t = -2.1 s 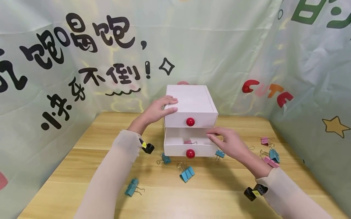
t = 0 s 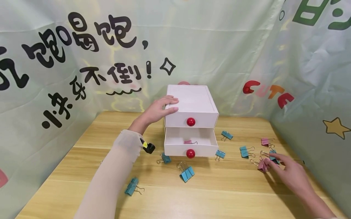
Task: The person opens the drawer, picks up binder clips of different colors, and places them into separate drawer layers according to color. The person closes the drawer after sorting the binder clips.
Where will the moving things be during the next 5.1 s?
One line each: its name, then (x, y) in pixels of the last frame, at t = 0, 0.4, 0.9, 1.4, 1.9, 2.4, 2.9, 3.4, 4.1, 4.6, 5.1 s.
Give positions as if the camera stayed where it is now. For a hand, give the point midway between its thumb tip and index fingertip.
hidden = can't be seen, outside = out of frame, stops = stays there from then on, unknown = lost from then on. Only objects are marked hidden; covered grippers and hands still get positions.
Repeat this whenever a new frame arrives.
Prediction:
pink binder clip: (272, 164) (272, 164) (269, 162) (262, 162) (256, 162) (254, 163) (250, 161) (250, 163) (248, 156) (263, 153) (260, 149)
pink binder clip: (263, 165) (263, 165) (262, 166) (256, 166) (248, 164) (244, 163) (240, 159) (239, 159) (246, 159) (250, 156) (239, 161)
right hand: (272, 158) (279, 159) (272, 162) (265, 161) (258, 161) (255, 164) (252, 162) (252, 164) (260, 158) (261, 154) (260, 148)

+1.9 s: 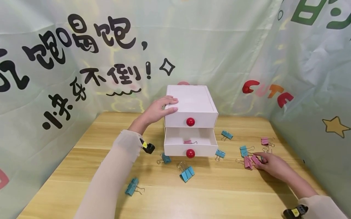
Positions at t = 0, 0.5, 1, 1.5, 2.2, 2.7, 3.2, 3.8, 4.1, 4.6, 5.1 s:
pink binder clip: (256, 161) (254, 163) (250, 161) (250, 162) (248, 156) (263, 153) (259, 149) (247, 143) (237, 142) (221, 137) (209, 137)
pink binder clip: (248, 163) (243, 162) (239, 159) (239, 159) (245, 158) (250, 155) (239, 160) stops
right hand: (258, 160) (255, 164) (252, 162) (252, 163) (260, 157) (261, 154) (259, 148) (248, 143) (238, 141) (223, 137) (210, 138)

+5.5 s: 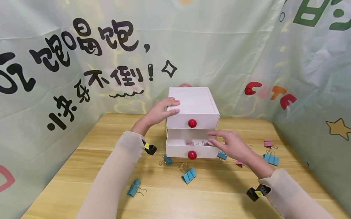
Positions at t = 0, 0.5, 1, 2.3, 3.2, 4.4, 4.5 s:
pink binder clip: (240, 164) (240, 164) (240, 164) (240, 161) (240, 162) (230, 147) (230, 145)
right hand: (212, 139) (228, 139) (236, 149) (243, 161) (243, 161) (234, 148) (233, 146)

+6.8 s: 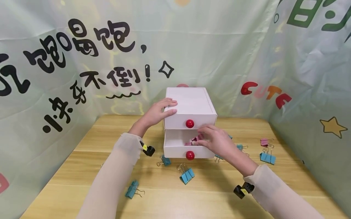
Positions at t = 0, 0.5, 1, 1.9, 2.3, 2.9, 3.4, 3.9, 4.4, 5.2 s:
pink binder clip: (264, 143) (264, 143) (264, 143) (264, 143) (264, 143) (264, 143) (264, 143) (264, 142) (260, 142) (252, 138)
right hand: (199, 139) (209, 135) (223, 136) (248, 136) (255, 137) (264, 138) (269, 137) (269, 142) (265, 142) (255, 138)

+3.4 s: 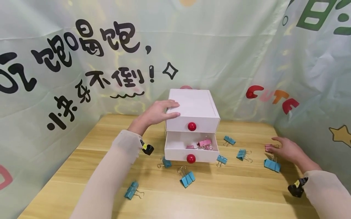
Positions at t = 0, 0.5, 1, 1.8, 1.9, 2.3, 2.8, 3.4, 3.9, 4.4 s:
pink binder clip: (269, 148) (268, 148) (265, 148) (255, 144) (253, 143) (246, 142) (235, 140) (218, 140) (202, 140) (192, 141)
right hand: (274, 143) (274, 148) (269, 148) (259, 143) (258, 143) (251, 142) (239, 142) (221, 142) (205, 143) (195, 143)

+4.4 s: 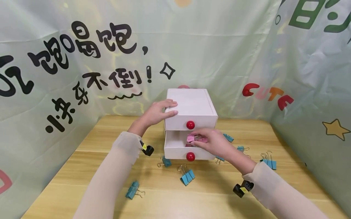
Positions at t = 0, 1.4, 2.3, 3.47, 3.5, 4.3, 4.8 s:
pink binder clip: (191, 139) (173, 137) stops
left hand: (180, 108) (180, 108) (180, 108) (169, 116) (168, 116) (142, 143) (130, 157)
right hand: (194, 141) (215, 117) (207, 110) stops

